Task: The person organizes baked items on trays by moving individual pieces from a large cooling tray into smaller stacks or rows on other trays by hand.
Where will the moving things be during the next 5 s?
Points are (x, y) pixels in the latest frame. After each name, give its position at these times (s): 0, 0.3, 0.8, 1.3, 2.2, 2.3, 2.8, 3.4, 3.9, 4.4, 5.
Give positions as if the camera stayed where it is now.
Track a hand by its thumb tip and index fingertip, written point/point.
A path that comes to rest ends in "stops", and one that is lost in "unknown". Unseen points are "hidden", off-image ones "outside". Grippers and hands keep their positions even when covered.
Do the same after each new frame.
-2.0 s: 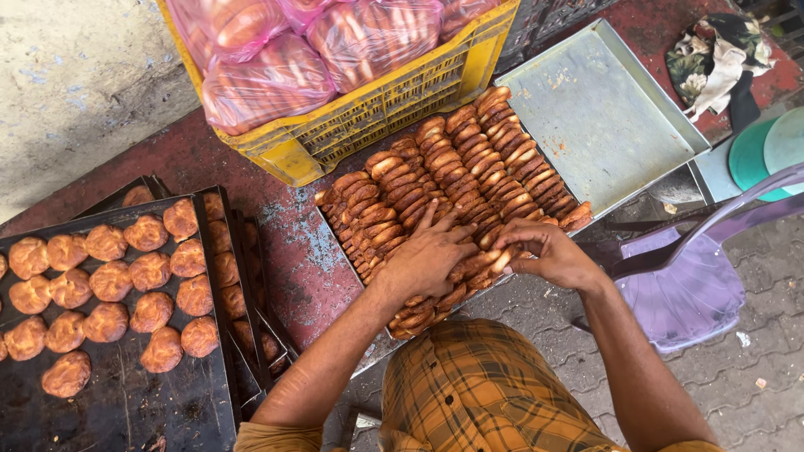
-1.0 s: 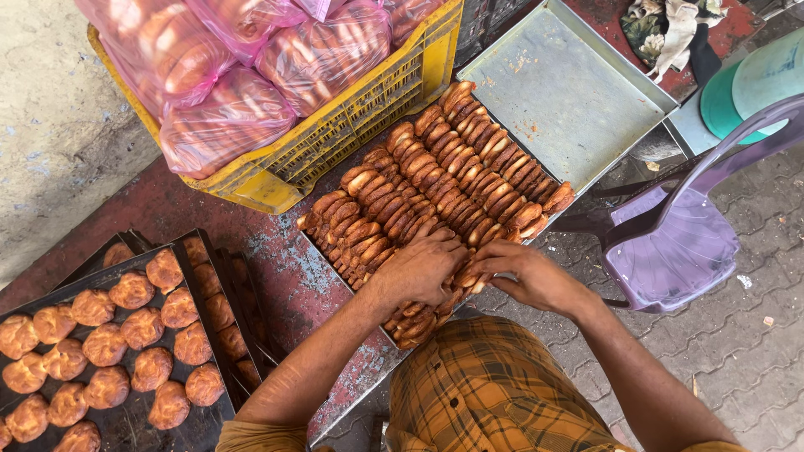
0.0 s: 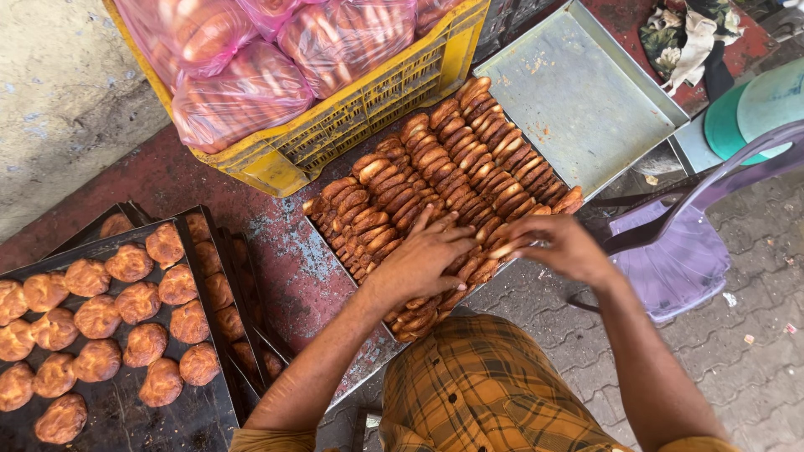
golden-brown bun stack: (504, 249) (537, 226) (532, 242) (534, 212) (464, 202) (471, 198) (491, 193) (346, 278) (220, 306) (228, 307) (220, 350)
round golden-brown bun: (200, 364) (200, 364) (200, 364) (200, 364) (200, 364) (200, 364) (200, 364) (200, 364) (239, 338) (233, 342) (214, 368)
left hand: (462, 290)/(478, 242) (456, 288)/(474, 251) (462, 286)/(482, 250) (436, 242)/(421, 208) (408, 245)/(372, 233) (405, 248)/(369, 237) (399, 266)/(365, 250) (245, 407)/(234, 392) (219, 367)/(202, 354) (228, 371)/(196, 363) (202, 400)/(184, 383)
right hand: (517, 253)/(506, 240) (540, 238)/(541, 221) (540, 251)/(545, 240) (547, 213)/(548, 208) (476, 194)/(469, 187) (482, 192)/(478, 189) (502, 189)/(501, 184) (351, 294)/(334, 280) (226, 310)/(205, 299) (242, 307)/(219, 303) (242, 354)/(202, 352)

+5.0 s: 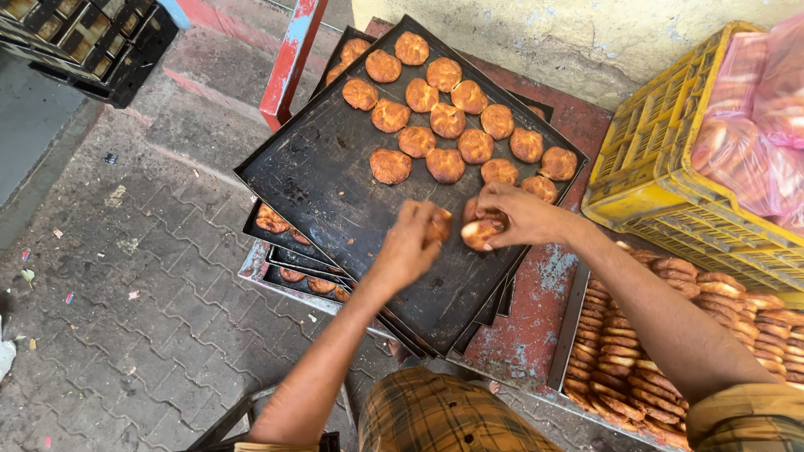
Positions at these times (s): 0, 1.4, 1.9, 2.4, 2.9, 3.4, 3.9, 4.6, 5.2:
golden-brown bun stack: (481, 231) (465, 221) (431, 224) (431, 230) (476, 249) (741, 374) (724, 330) (714, 321) (717, 322)
round golden-brown bun: (436, 227) (410, 198) hidden hidden hidden hidden hidden hidden hidden
left hand: (433, 240)/(437, 217) (418, 217)/(413, 170) (403, 181)/(422, 186) (407, 183)/(429, 192) (452, 198)/(465, 199) (747, 330)/(751, 321) (723, 288)/(738, 286) (736, 284)/(719, 283) (753, 272)/(720, 262)
right hand: (487, 251)/(471, 217) (460, 250)/(449, 199) (431, 268)/(435, 195) (421, 273)/(445, 196) (454, 292)/(484, 208) (702, 402)/(767, 341) (697, 354)/(759, 315) (681, 345)/(743, 315) (683, 348)/(743, 316)

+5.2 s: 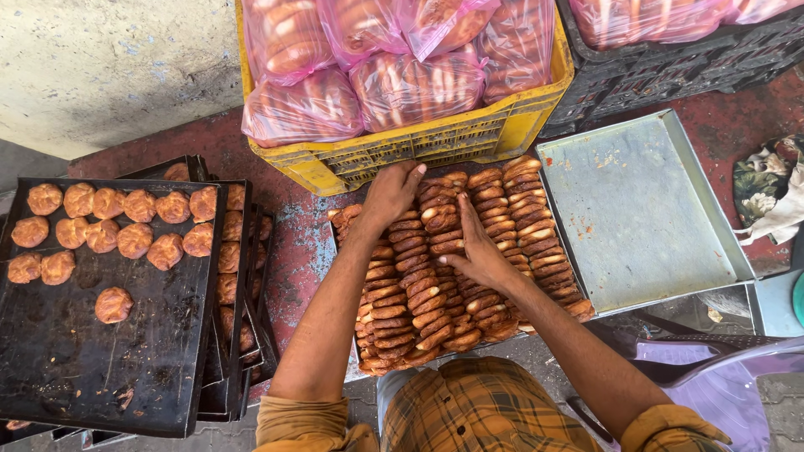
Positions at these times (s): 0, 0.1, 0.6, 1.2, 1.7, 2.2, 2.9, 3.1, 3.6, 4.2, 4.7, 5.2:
golden-brown bun stack: (441, 220) (442, 219) (444, 224) (443, 225) (420, 212) stops
round golden-brown bun: (113, 305) (113, 305) (113, 305) (113, 305) (113, 305) (134, 304) (77, 272) (72, 278) (65, 265) (77, 298) (96, 316) hidden
golden-brown bun stack: hidden hidden hidden hidden hidden (205, 243) (193, 251) (193, 251) (159, 257) (145, 241) (128, 342) (125, 338)
left hand: (423, 166)/(416, 168) (420, 166)/(415, 167) (437, 248)/(435, 187) (442, 241)/(430, 187) (284, 289)/(277, 260) (148, 308)/(113, 291) (88, 278)/(62, 254) (88, 286)/(61, 257) (78, 269)/(52, 254) (93, 310)/(72, 280) (114, 323)/(77, 296) (66, 320)/(122, 305)
right hand: (441, 256)/(464, 197) (441, 255)/(464, 196) (441, 252)/(467, 196) (451, 252)/(461, 210) (432, 237)/(435, 214) (214, 250)/(212, 245) (205, 263)/(186, 236) (209, 262)/(195, 238) (171, 278)/(158, 251) (147, 260)/(135, 214) (144, 363)/(113, 322) (145, 370)/(101, 307)

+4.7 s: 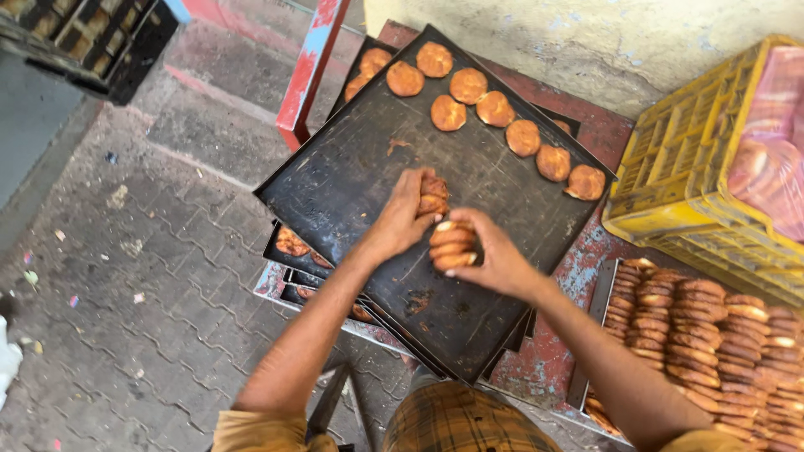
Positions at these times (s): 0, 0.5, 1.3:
golden-brown bun stack: (452, 245) (442, 236) (667, 371)
left hand: (437, 214)/(430, 168) (415, 185)/(439, 198) (670, 314)/(671, 323)
right hand: (450, 272)/(454, 218) (428, 272)/(462, 199) (623, 401)/(677, 347)

